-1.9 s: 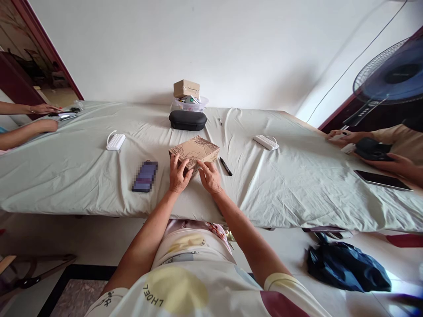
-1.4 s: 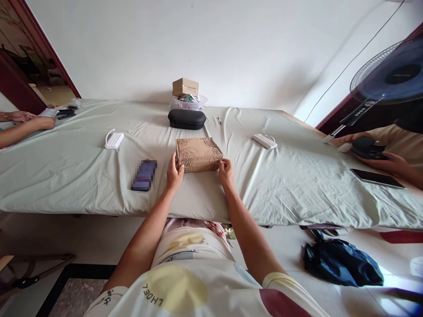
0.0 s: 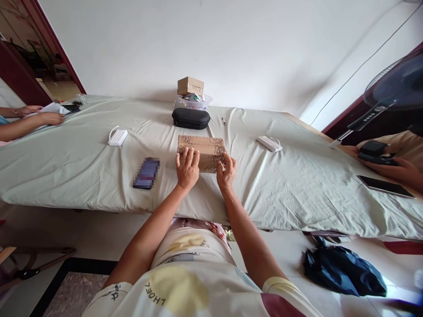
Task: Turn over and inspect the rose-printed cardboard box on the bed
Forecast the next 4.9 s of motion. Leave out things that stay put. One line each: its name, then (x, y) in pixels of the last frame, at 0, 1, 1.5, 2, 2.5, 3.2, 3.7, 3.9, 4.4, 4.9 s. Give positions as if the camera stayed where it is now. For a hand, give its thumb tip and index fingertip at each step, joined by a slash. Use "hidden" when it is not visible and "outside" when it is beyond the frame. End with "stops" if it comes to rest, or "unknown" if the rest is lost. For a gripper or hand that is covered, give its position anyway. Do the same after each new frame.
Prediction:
left hand: (195, 163)/(200, 151) (182, 159)/(179, 146) (180, 167)/(181, 163) (180, 161)/(178, 157) (182, 160)/(174, 149) (193, 167)/(192, 157) (183, 161)/(181, 153) (186, 164)/(185, 158) (187, 170)/(186, 172) (187, 168)/(186, 173)
right hand: (220, 162)/(222, 153) (218, 164)/(222, 151) (214, 169)/(216, 164) (216, 166)/(220, 158) (219, 162)/(217, 159) (213, 163)/(211, 158) (212, 162)/(213, 162) (214, 162)/(214, 163) (206, 171)/(207, 172) (205, 170)/(207, 163)

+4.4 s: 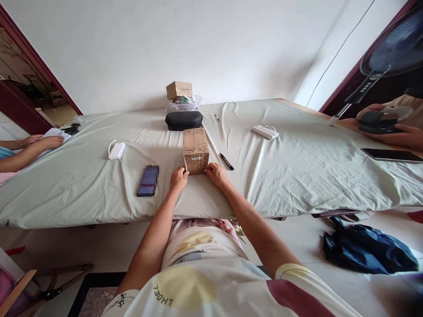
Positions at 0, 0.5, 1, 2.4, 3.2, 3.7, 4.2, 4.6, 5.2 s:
rose-printed cardboard box: (196, 151) (192, 150) (192, 150) (193, 149) (196, 149) (199, 146) (198, 144) (202, 143) (195, 155)
left hand: (186, 172)/(186, 175) (186, 171)/(186, 176) (186, 166)/(173, 156) (185, 168)/(184, 169) (186, 166)/(181, 158) (188, 167)/(184, 160) (193, 174)/(194, 167) (177, 168)/(178, 164) (181, 163)/(180, 157)
right hand: (205, 170)/(206, 171) (203, 169)/(205, 162) (211, 163)/(209, 160) (206, 164)/(209, 156) (204, 164)/(213, 151) (202, 166)/(203, 158) (211, 162)/(213, 151) (214, 162)/(214, 152) (209, 167)/(206, 157)

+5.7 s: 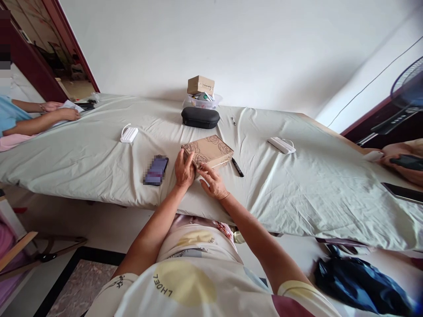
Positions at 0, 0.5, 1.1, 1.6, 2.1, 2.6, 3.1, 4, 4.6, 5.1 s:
left hand: (191, 161)/(191, 152) (197, 164)/(198, 157) (191, 160)/(190, 153) stops
right hand: (202, 179)/(198, 168) (223, 166)/(222, 157) (227, 165)/(228, 157) stops

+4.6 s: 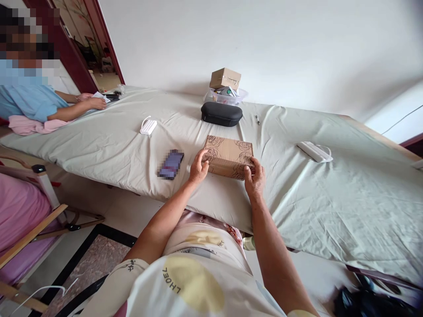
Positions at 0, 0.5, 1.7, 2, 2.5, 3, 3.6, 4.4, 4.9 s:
black marker pen: hidden hidden hidden hidden hidden hidden (262, 166) (218, 174) (209, 171)
left hand: (207, 159)/(207, 150) (207, 159)/(207, 150) (209, 160)/(207, 151) (207, 161)/(207, 151) (206, 162)/(207, 150) (207, 161)/(208, 150) (210, 163)/(210, 151) (207, 159)/(213, 151) (200, 155)/(213, 152)
right hand: (245, 166)/(250, 158) (246, 166)/(249, 158) (246, 165)/(249, 158) (246, 165)/(250, 158) (245, 166)/(249, 158) (256, 170)/(253, 165) (260, 173)/(258, 169) (212, 183)/(209, 179) (205, 182)/(201, 181)

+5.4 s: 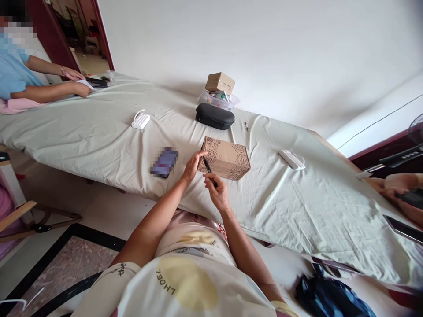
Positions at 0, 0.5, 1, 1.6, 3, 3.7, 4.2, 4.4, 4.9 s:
black marker pen: (209, 170) (284, 154) (250, 165) (248, 166) hidden (253, 176) stops
smartphone with lit screen: (165, 162) (165, 162) (165, 162) (165, 162) (165, 162) (166, 159) (168, 161) (168, 160) (201, 178)
left hand: (197, 154)/(209, 153) (204, 157)/(209, 153) (205, 159)/(204, 150) (198, 156)/(200, 157) (196, 163)/(201, 158) (167, 162)/(154, 160) (170, 168)/(159, 160) (170, 170)/(159, 161) (207, 191)/(194, 180)
right hand: (207, 178)/(204, 177) (270, 168)/(267, 162) (245, 172)/(242, 168) (244, 173)/(241, 169) (244, 179)/(242, 173) (258, 180)/(256, 177) (254, 185)/(251, 181) (245, 188)/(242, 185) (196, 209)/(194, 198)

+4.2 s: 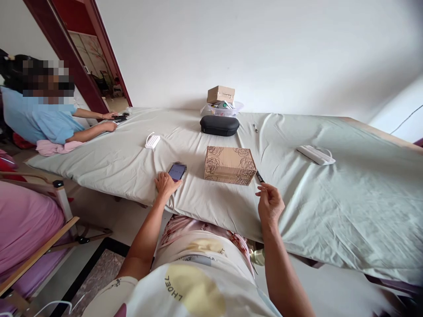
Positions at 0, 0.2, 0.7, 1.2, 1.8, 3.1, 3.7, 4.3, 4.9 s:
rose-printed cardboard box: (229, 165) (229, 165) (229, 165) (229, 165) (229, 165) (229, 165) (228, 161) (226, 164) (221, 159)
smartphone with lit screen: (176, 173) (175, 173) (205, 186) (213, 185) (205, 182) (169, 173) stops
left hand: (179, 180)/(168, 174) (178, 182)/(167, 175) (212, 199)/(199, 188) (214, 197)/(202, 182) (211, 195)/(196, 181) (197, 165)/(190, 156) (209, 170)/(205, 157) (204, 172)/(200, 159) (224, 177)/(218, 161)
right hand: (262, 188)/(259, 184) (253, 192)/(250, 189) (202, 216)/(201, 206) (211, 209)/(209, 203) (207, 210)/(204, 202) (253, 169)/(256, 159) (245, 173)/(256, 160) (244, 173)/(251, 160) (235, 175)/(238, 164)

